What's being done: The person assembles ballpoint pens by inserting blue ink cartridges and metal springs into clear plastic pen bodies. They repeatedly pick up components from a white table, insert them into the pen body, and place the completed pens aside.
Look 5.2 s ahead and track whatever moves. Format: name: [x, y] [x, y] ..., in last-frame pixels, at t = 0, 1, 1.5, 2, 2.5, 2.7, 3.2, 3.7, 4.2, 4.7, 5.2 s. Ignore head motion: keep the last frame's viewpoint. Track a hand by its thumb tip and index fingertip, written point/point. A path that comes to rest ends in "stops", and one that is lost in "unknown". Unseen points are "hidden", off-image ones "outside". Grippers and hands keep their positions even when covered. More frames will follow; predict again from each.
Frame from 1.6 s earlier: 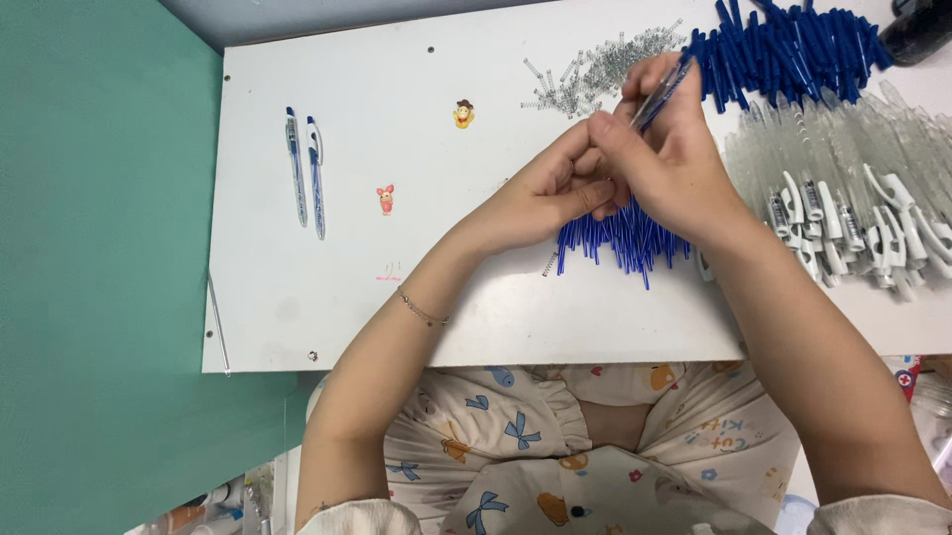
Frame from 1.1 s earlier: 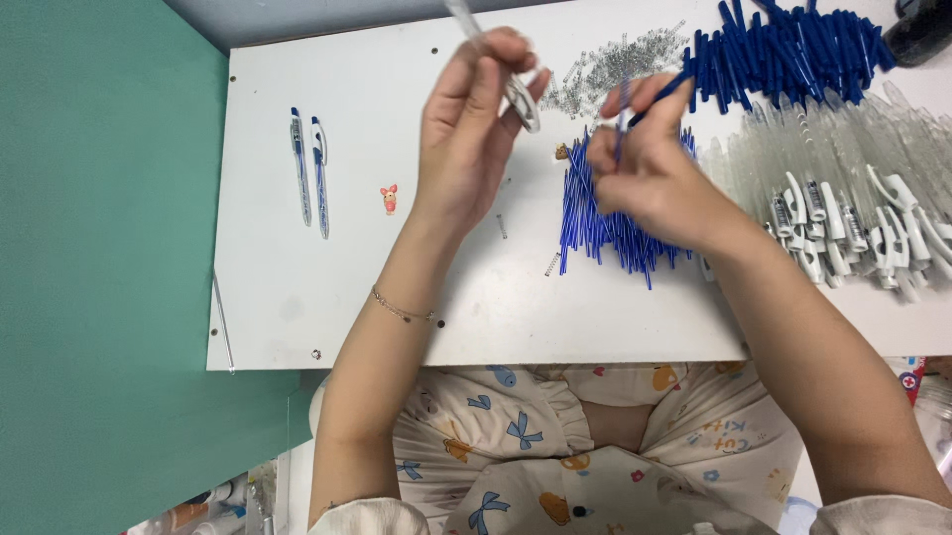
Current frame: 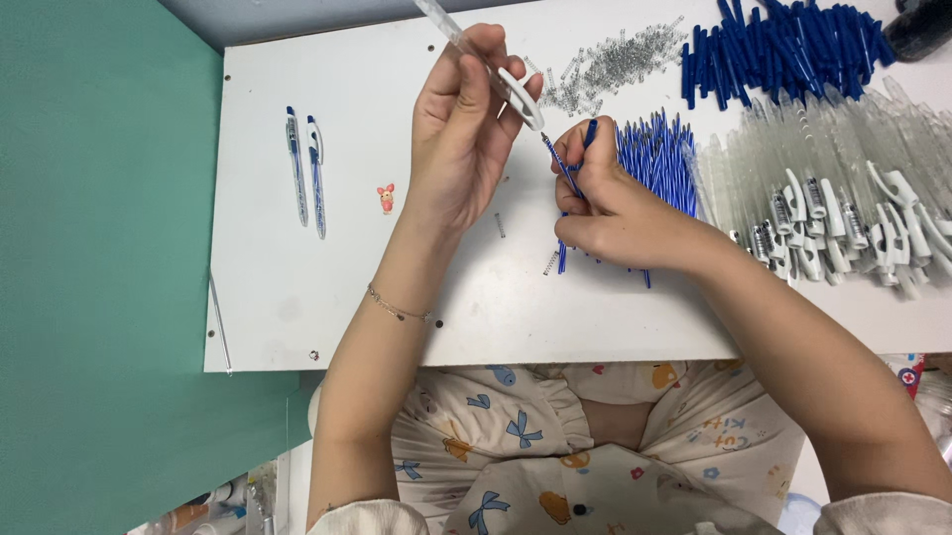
clear pen body with white clip: [482, 62] [499, 65] [526, 69] [618, 101] [592, 124] [608, 122] [605, 145] [614, 161] [592, 133] [622, 166] [638, 185]
blue ink cartridge: [562, 168] [569, 165] [598, 152] [621, 99] hidden hidden hidden hidden hidden hidden hidden
dark blue pen plunger: [589, 137] [591, 131] [620, 104] [691, 17] outside outside [715, 24] [706, 27] [724, 4] [715, 48] [694, 70]
left hand: [473, 63]/[502, 39] [496, 73]/[523, 51] [551, 103]/[563, 78] [535, 149]/[596, 99] [576, 148]/[618, 114] [590, 150]/[625, 114] [588, 166]/[623, 132] [601, 177]/[643, 161] [587, 150]/[622, 127] [614, 178]/[642, 167] [633, 198]/[661, 189]
right hand: [568, 218]/[576, 171] [571, 214]/[577, 166] [594, 191]/[606, 142] [671, 55]/[696, 60] [764, 24]/[690, 34] outside [711, 35]/outside [706, 42]/outside [703, 84]/outside [741, 29]/outside [712, 55]/outside

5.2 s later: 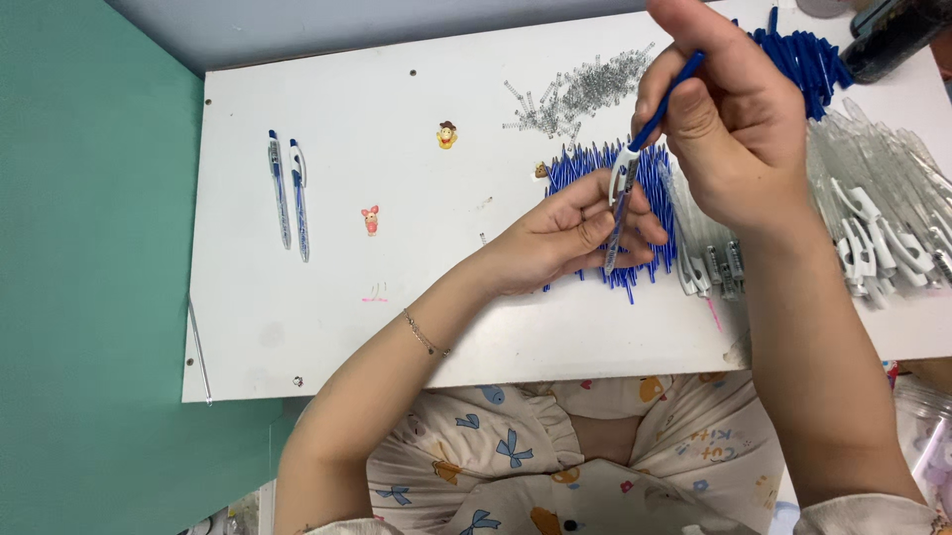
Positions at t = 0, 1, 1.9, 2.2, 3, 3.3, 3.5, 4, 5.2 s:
dark blue pen plunger: [666, 101] [644, 117] [657, 123] [653, 128] [641, 163] [645, 157] [646, 155] [634, 145] [629, 118]
left hand: [614, 220]/[640, 211] [618, 215]/[646, 205] [617, 213]/[647, 197] [618, 212]/[645, 199] [627, 209]/[648, 196] [624, 211]/[652, 201] [626, 215]/[651, 199] [617, 209]/[646, 186] [612, 213]/[639, 186]
right hand: [683, 88]/[662, 5] [643, 120]/[635, 90] [668, 111]/[672, 83] [655, 114]/[656, 97] [644, 134]/[638, 136] [649, 139]/[650, 127] [650, 140]/[653, 125] [633, 141]/[624, 120] [629, 134]/[614, 105]

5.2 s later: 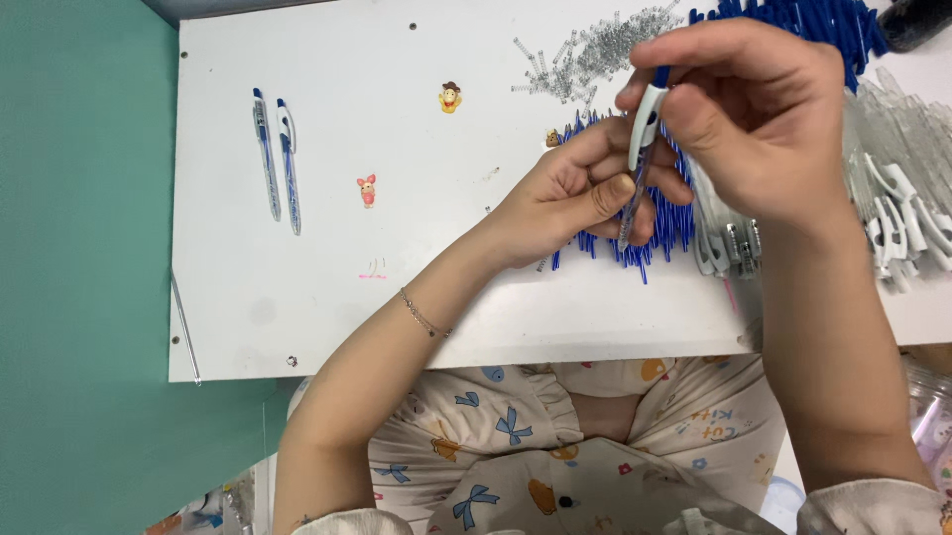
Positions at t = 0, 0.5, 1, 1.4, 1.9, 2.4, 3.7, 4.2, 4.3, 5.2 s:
clear pen body with white clip: [638, 163] [639, 167] [632, 160] [640, 166] [627, 160] [627, 147] [278, 121] [310, 167] stops
dark blue pen plunger: [660, 76] [657, 82] [651, 73] [664, 81] [655, 68] [646, 53] hidden hidden hidden hidden
small metal spring: hidden hidden hidden hidden hidden hidden [536, 264] [513, 294] [508, 301] [623, 49]
left hand: [635, 183]/[664, 154] [639, 182]/[663, 161] [630, 176]/[654, 153] [637, 180]/[666, 156] [629, 175]/[650, 154] [625, 167]/[647, 130] [284, 173]/[240, 137] [492, 122]/[503, 111] [538, 139]/[555, 137] [546, 111]/[555, 109]
right hand: [661, 94]/[643, 60] [662, 65]/[646, 67] [653, 76]/[634, 66] [672, 64]/[646, 73] [652, 65]/[639, 58] [637, 85]/[634, 28] [554, 247]/[533, 237] [523, 291]/[526, 283] [514, 302]/[519, 295] [629, 55]/[622, 51]

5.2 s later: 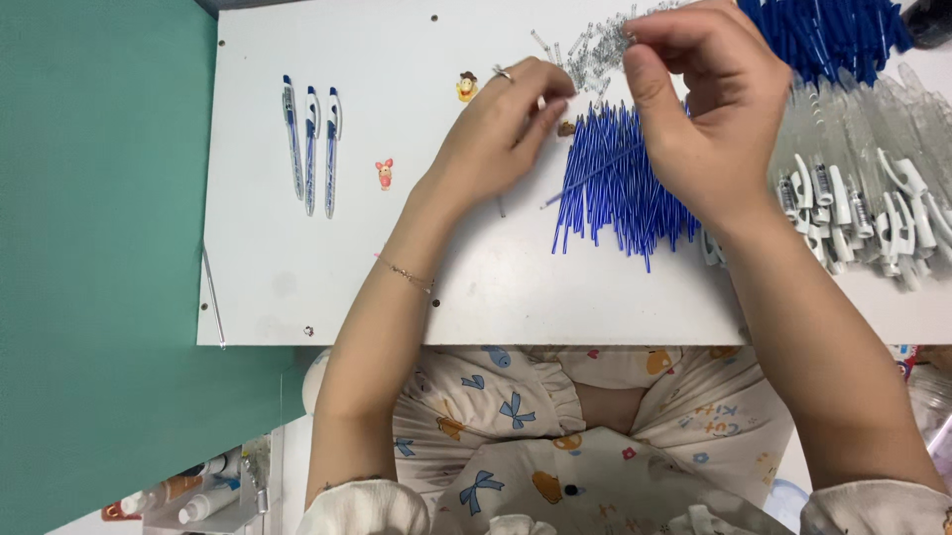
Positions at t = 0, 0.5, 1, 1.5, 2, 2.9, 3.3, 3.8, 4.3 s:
small metal spring: [631, 37] [639, 32] [581, 82] [565, 96] [564, 99] hidden hidden hidden hidden
blue ink cartridge: [592, 175] [594, 194] [508, 31] [517, 35] [524, 37] [564, 11] [572, 15] [561, 19] [539, 40]
left hand: [558, 100]/[567, 97] [567, 197]/[565, 204] [504, 33]/[511, 39] [519, 42]/[528, 46] [534, 58]/[535, 53] [564, 66]/[562, 75] [573, 74]/[572, 80] [567, 75]/[573, 77] [569, 96]/[566, 74]
right hand: [637, 43]/[630, 39] [643, 39]/[645, 31] [586, 89]/[581, 77] [570, 103]/[567, 92] [566, 103]/[566, 99] [749, 118]/[804, 113] [734, 106]/[772, 109] [713, 114]/[739, 123] outside

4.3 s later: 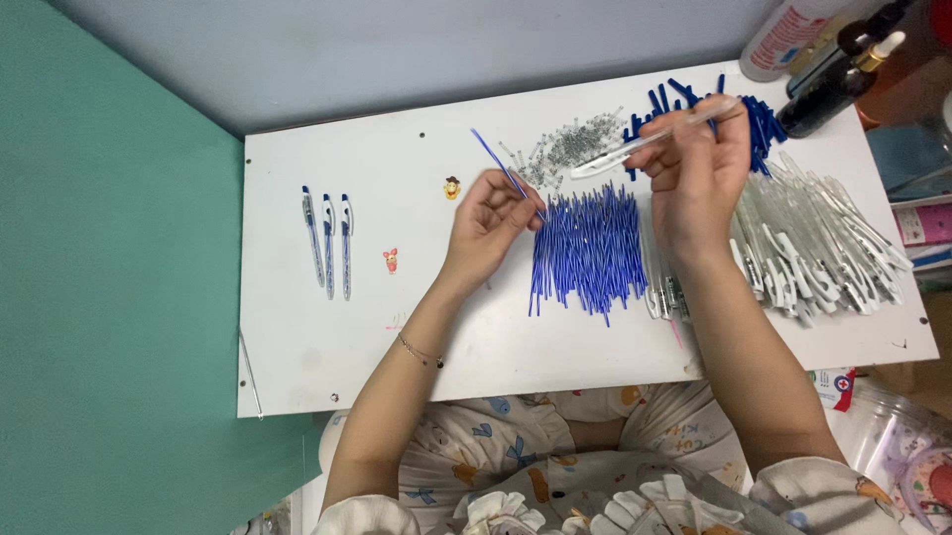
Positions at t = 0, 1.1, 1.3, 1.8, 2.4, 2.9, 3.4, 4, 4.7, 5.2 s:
blue ink cartridge: [504, 168] [426, 164] [422, 155] [509, 215] [521, 204] hidden hidden hidden hidden hidden
clear pen body with white clip: [654, 140] [547, 189] [518, 197] [507, 206] [520, 198] [555, 198] [536, 189] [549, 218] [554, 218] [561, 215]
dark blue pen plunger: hidden hidden hidden hidden hidden [657, 93] [577, 159] [604, 169] [619, 147] [604, 193]
left hand: [532, 204]/[528, 186] [462, 170]/[449, 162] [458, 171]/[471, 167] [492, 174]/[514, 157] [513, 180]/[533, 168] [562, 218]/[559, 198] [547, 216]/[544, 191] [556, 227]/[552, 201] [555, 230]/[564, 196] [556, 234]/[569, 202]
right hand: [683, 119]/[702, 112] [581, 194]/[605, 190] [554, 210]/[564, 203] [548, 209]/[546, 192] [662, 144]/[666, 140] [662, 91]/[661, 88] [579, 164]/[566, 116] [613, 162]/[624, 128] [632, 147]/[611, 137] [614, 197]/[604, 134]

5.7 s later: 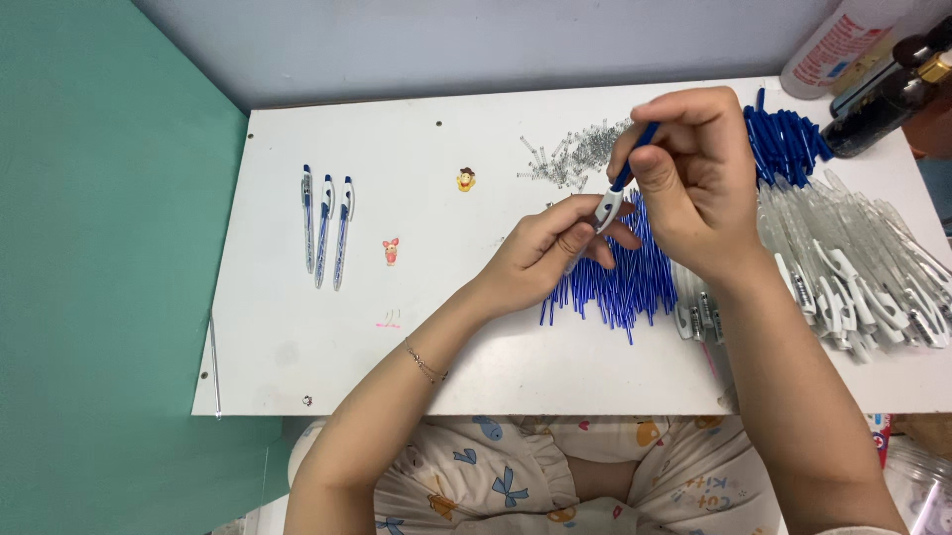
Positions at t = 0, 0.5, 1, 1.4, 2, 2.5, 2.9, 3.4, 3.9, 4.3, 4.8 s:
clear pen body with white clip: [598, 223] [588, 201] [583, 182] [590, 180] [590, 181] [597, 180] [596, 181] [597, 181] [591, 178] [591, 180] [584, 168]
dark blue pen plunger: [635, 156] [631, 155] [641, 136] [646, 130] [643, 135] [651, 133] [648, 134] [648, 134] [630, 138] [616, 141] [598, 131]
left hand: [592, 228]/[621, 211] [574, 210]/[602, 177] [562, 190]/[594, 157] [565, 195]/[595, 157] [561, 201]/[593, 162] [567, 204]/[599, 165] [566, 202]/[599, 163] [567, 202]/[598, 164] [569, 194]/[598, 163] [579, 189]/[606, 168] [575, 182]/[601, 161]
right hand: [639, 152]/[647, 119] [634, 161]/[653, 129] [646, 133]/[668, 109] [650, 124]/[669, 106] [650, 131]/[671, 116] [662, 129]/[679, 107] [658, 130]/[673, 111] [657, 130]/[675, 113] [631, 141]/[640, 122] [609, 143]/[618, 125] [594, 141]/[590, 116]

